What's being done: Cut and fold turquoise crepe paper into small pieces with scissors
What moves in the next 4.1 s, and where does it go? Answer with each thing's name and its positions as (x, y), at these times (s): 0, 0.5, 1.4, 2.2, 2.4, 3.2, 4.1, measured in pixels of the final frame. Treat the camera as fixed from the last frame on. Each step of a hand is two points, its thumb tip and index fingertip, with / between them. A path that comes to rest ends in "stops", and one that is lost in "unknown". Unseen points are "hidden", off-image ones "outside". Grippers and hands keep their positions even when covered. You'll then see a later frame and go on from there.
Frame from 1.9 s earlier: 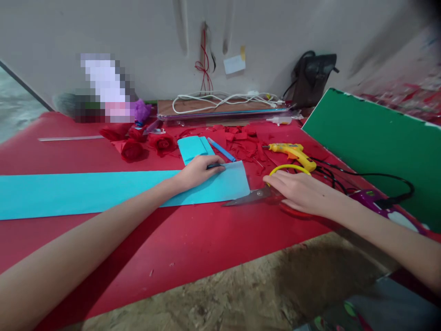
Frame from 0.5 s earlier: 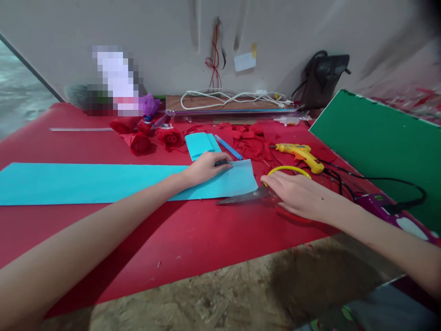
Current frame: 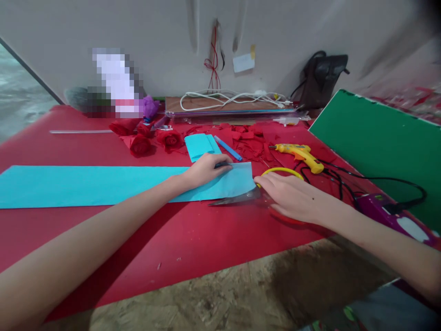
scissors with red and yellow handles: (260, 195) (263, 197) (258, 194) (255, 195) (253, 196) (246, 194) (239, 195)
long turquoise crepe paper strip: (127, 185) (127, 184) (125, 181) (120, 181) (119, 180) (120, 180) (116, 186)
left hand: (231, 167)/(233, 168) (231, 168)/(232, 168) (225, 174)/(221, 172) (224, 175)/(221, 172) (224, 175)/(221, 172) (224, 174)/(221, 172) (226, 172)/(222, 171)
right hand: (270, 199)/(259, 186) (273, 199)/(262, 189) (269, 195)/(261, 189) (265, 201)/(256, 190) (259, 203)/(252, 189) (254, 202)/(250, 191) (247, 203)/(244, 193)

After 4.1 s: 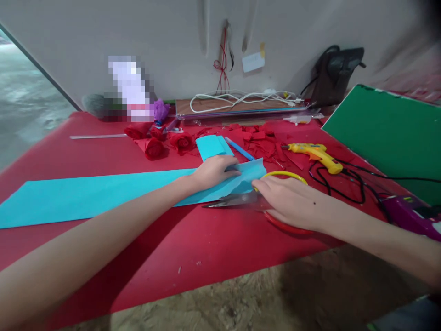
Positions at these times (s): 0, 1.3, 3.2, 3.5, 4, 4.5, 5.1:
scissors with red and yellow handles: (256, 198) (250, 199) (282, 201) (260, 203) (258, 204) (254, 206) (247, 206)
long turquoise crepe paper strip: (134, 188) (133, 189) (149, 189) (149, 190) (152, 209) (147, 204) (147, 205)
left hand: (240, 173)/(235, 172) (240, 170)/(238, 171) (248, 152)/(242, 156) (254, 162)/(249, 160) (218, 173)/(219, 169) stops
right hand: (264, 205)/(260, 195) (260, 207)/(254, 196) (293, 208)/(279, 196) (271, 206)/(261, 201) (267, 210)/(255, 197) (267, 207)/(251, 197) (256, 210)/(245, 197)

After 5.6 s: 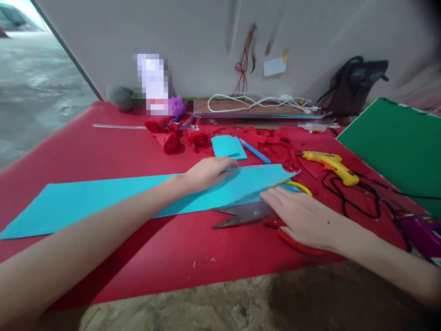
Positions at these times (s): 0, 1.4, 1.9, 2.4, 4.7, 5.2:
scissors with red and yellow handles: (267, 212) hidden (310, 218) (308, 211) hidden hidden
long turquoise crepe paper strip: (164, 197) (169, 205) (169, 213) (178, 217) (195, 212) (183, 222)
left hand: (233, 173)/(236, 168) (167, 185)/(168, 188) (168, 188)/(162, 194) (208, 189)/(198, 196) (262, 174)/(261, 171) (218, 147)/(212, 148)

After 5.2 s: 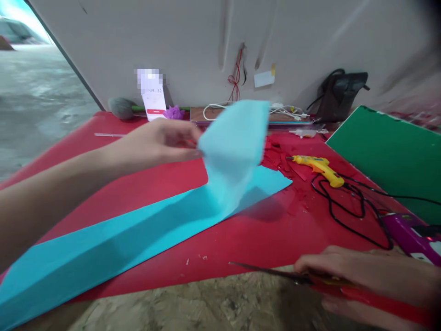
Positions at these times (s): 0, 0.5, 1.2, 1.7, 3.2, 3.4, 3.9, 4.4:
scissors with red and yellow handles: hidden (275, 216) (218, 201) (219, 202) (221, 202) (222, 202) (225, 200) (224, 199)
long turquoise crepe paper strip: (176, 221) (161, 224) (161, 227) (166, 224) (176, 219) (176, 219) (178, 218) (180, 216)
left hand: (206, 155)/(203, 155) (75, 215)/(90, 215) (94, 223)/(97, 226) (77, 196)/(100, 195) (149, 262)/(166, 225) (149, 262)/(165, 224) unknown

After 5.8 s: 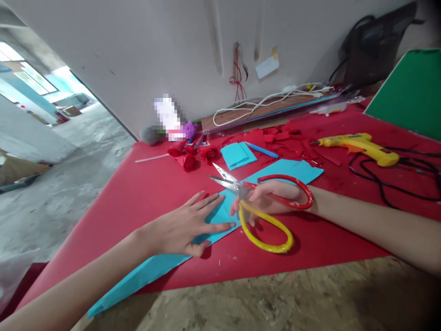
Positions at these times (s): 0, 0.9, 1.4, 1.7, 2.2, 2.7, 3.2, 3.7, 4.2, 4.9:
scissors with red and yellow handles: (247, 192) (273, 236) (290, 263) (294, 260) (292, 263) (286, 269) (280, 274) (274, 267) (270, 264) (267, 271)
left hand: (207, 245)/(233, 226) (197, 247)/(214, 237) (187, 255)/(213, 235) (192, 247)/(213, 229) (199, 241)/(212, 229) (204, 247)/(212, 232) (202, 246)/(215, 230) stops

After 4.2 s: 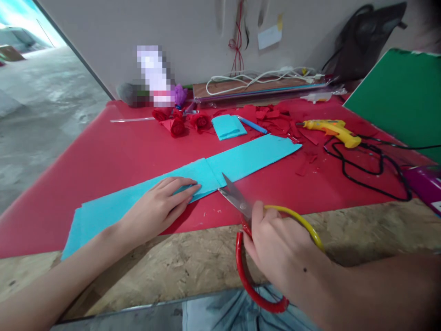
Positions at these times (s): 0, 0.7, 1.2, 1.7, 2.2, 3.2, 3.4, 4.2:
scissors with red and yellow handles: (249, 216) (246, 221) (262, 225) (257, 196) (241, 201) (225, 207) (230, 201) (276, 190)
long turquoise crepe paper strip: (201, 177) (200, 177) (201, 176) (200, 177) (199, 161) stops
left hand: (188, 200)/(202, 189) (187, 201)/(202, 190) (188, 200)/(202, 189) (191, 200)/(201, 190) (191, 178)/(197, 174) (197, 177)/(199, 172) (195, 175)/(200, 170) (197, 176)/(204, 168)
right hand: (253, 228)/(259, 212) (269, 234)/(256, 216) (274, 236)/(266, 224) (257, 192)/(253, 223) (254, 216)/(224, 210) (235, 220)/(207, 212) (238, 215)/(212, 204) (284, 207)/(267, 197)

